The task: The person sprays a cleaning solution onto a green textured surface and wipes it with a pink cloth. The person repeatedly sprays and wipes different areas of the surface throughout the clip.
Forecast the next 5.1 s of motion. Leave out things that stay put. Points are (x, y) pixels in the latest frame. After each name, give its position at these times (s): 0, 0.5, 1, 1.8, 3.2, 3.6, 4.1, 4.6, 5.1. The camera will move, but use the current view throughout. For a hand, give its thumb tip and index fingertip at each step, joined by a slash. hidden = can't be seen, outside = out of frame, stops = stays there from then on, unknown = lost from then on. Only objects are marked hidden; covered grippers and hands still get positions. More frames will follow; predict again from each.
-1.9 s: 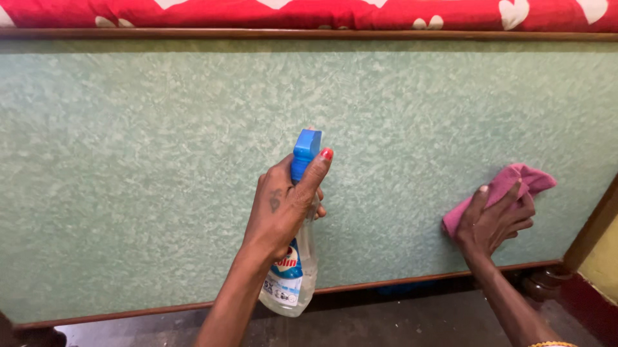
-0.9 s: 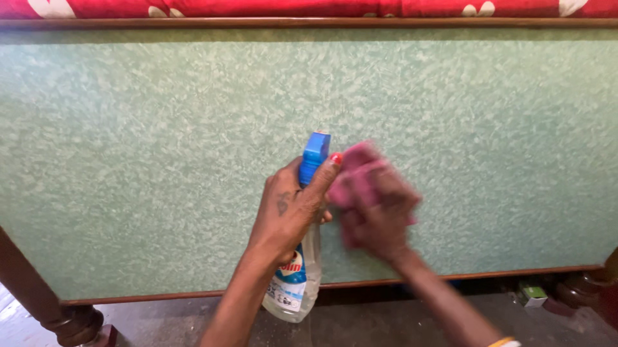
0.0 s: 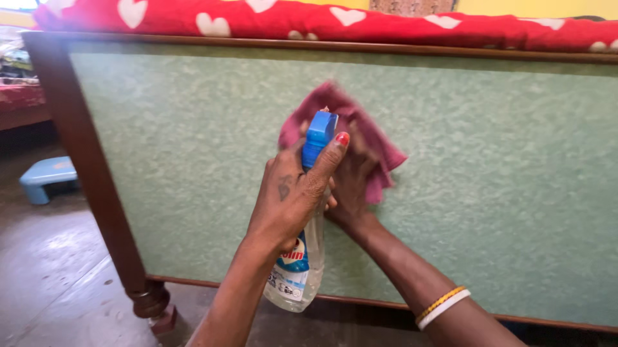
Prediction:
clear spray bottle with blue nozzle: (304, 218) (298, 221) (279, 220) (185, 239) (83, 262) (122, 257) (243, 234) (266, 232) (249, 244)
pink cloth: (343, 141) (387, 170) (466, 113) (274, 228) (128, 168) (212, 248) (344, 112) (453, 163) (220, 257)
left hand: (344, 143)/(333, 168) (336, 141)/(326, 171) (307, 141)/(305, 172) (204, 157)/(214, 186) (94, 183)/(117, 206) (140, 177)/(153, 205) (268, 153)/(269, 182) (296, 156)/(292, 187) (278, 170)/(272, 201)
right hand: (307, 177)/(315, 142) (365, 201)/(362, 168) (420, 115)/(452, 76) (244, 262)/(228, 243) (131, 210)/(125, 188) (163, 289)/(150, 269) (315, 143)/(310, 103) (411, 172)/(437, 141) (253, 278)/(244, 263)

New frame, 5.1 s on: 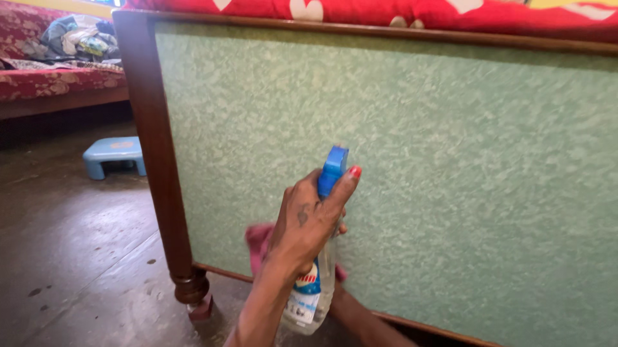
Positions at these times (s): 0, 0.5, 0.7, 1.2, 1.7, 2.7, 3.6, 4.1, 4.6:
clear spray bottle with blue nozzle: (317, 247) (382, 243) (400, 242) (401, 235) (419, 239) outside (596, 266) outside outside
pink cloth: (268, 249) (492, 190) outside (562, 134) (402, 167) outside outside outside outside
left hand: (357, 171)/(341, 202) (439, 166)/(418, 194) (464, 165)/(441, 195) (461, 154)/(434, 186) (478, 167)/(445, 193) outside outside/(616, 241) outside outside
right hand: (299, 274)/(291, 258) (458, 217)/(459, 188) outside (499, 140)/(557, 101) (394, 212)/(401, 178) outside outside outside outside

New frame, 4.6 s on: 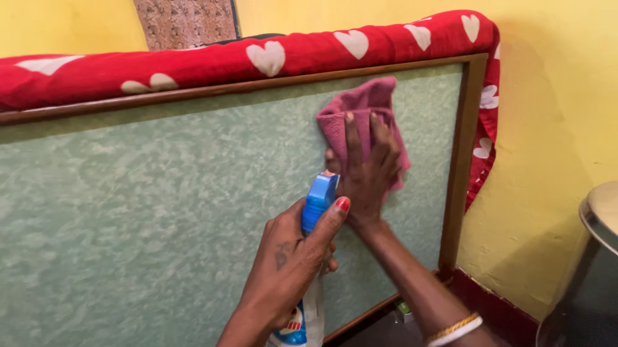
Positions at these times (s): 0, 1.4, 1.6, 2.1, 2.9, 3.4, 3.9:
clear spray bottle with blue nozzle: (304, 281) (217, 337) outside outside outside outside outside
pink cloth: (364, 133) (194, 252) (212, 251) (380, 247) outside (348, 205) outside
left hand: (344, 204)/(335, 236) (252, 252)/(253, 273) (225, 266)/(228, 288) (152, 269)/(162, 303) outside outside outside
right hand: (333, 150)/(358, 117) (210, 279)/(221, 251) (217, 275)/(225, 248) (366, 233)/(394, 229) outside (329, 191)/(365, 181) outside

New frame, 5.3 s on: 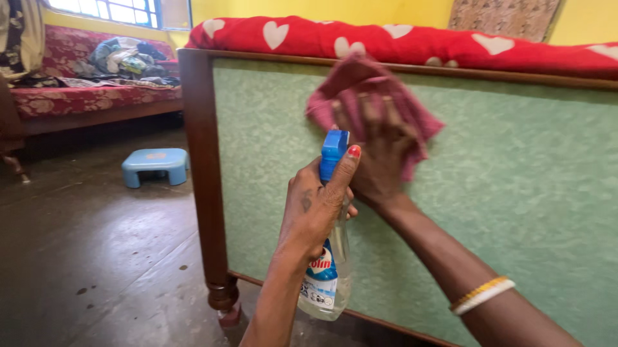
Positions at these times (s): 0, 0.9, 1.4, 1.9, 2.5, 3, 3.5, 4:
clear spray bottle with blue nozzle: (328, 231) (270, 241) (242, 246) (201, 253) (274, 248) (368, 249) (366, 254) (398, 264)
pink cloth: (373, 114) (445, 117) (317, 87) (232, 202) (340, 180) outside (355, 247) (451, 276)
left hand: (357, 152)/(349, 183) (298, 164)/(298, 190) (262, 173)/(266, 198) (220, 178)/(228, 202) (301, 178)/(299, 197) (410, 178)/(394, 205) (404, 192)/(387, 218) (446, 205)/(421, 230)
right hand: (334, 146)/(342, 106) (394, 146)/(409, 107) (289, 118)/(283, 81) (225, 232)/(219, 208) (316, 215)/(312, 186) (587, 214)/outside (350, 260)/(350, 243) (424, 302)/(426, 277)

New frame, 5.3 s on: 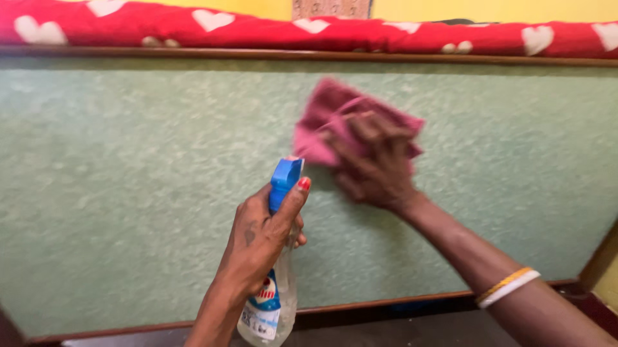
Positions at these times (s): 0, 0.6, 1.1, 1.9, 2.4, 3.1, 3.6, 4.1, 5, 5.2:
clear spray bottle with blue nozzle: (274, 258) (344, 255) (386, 244) (505, 225) (482, 222) (518, 237) (492, 243) (478, 244) (491, 209) (379, 215)
pink cloth: (357, 127) (498, 178) (378, 162) (581, 243) (450, 161) outside (541, 222) (419, 200) (597, 150) (483, 121)
left hand: (303, 182)/(300, 210) (378, 191)/(364, 223) (421, 186)/(401, 215) (553, 169)/(522, 200) (524, 168)/(495, 198) (559, 190)/(535, 219) (532, 195)/(508, 222) (520, 196)/(492, 221) (545, 144)/(516, 169) (418, 145)/(400, 175)
right hand: (339, 173)/(335, 136) (475, 170)/(512, 158) (361, 193)/(373, 160) (577, 219)/(609, 229) (432, 201)/(450, 166) (597, 188)/outside (498, 222)/(532, 218) (408, 216)/(423, 187) (580, 145)/(611, 132) (443, 136)/(473, 107)

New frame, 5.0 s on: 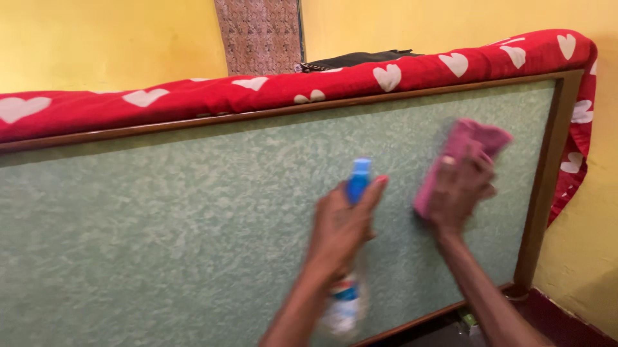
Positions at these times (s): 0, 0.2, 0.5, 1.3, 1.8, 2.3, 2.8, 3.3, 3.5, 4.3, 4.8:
clear spray bottle with blue nozzle: (350, 253) (214, 293) outside outside outside outside outside outside outside outside outside
pink cloth: (460, 164) (338, 159) (180, 258) (381, 188) (80, 282) (107, 257) (201, 188) outside outside (77, 190) outside
left hand: (380, 180)/(371, 204) (242, 208)/(248, 236) (108, 255)/(139, 275) (90, 285)/(126, 305) outside/(31, 337) outside/(8, 346) outside outside outside outside outside
right hand: (443, 163)/(468, 145) (306, 179)/(324, 147) (154, 303)/(139, 265) (352, 189)/(386, 167) (76, 337)/(67, 296) (103, 311)/(75, 275) (171, 215)/(175, 170) outside outside (55, 226)/(27, 187) outside

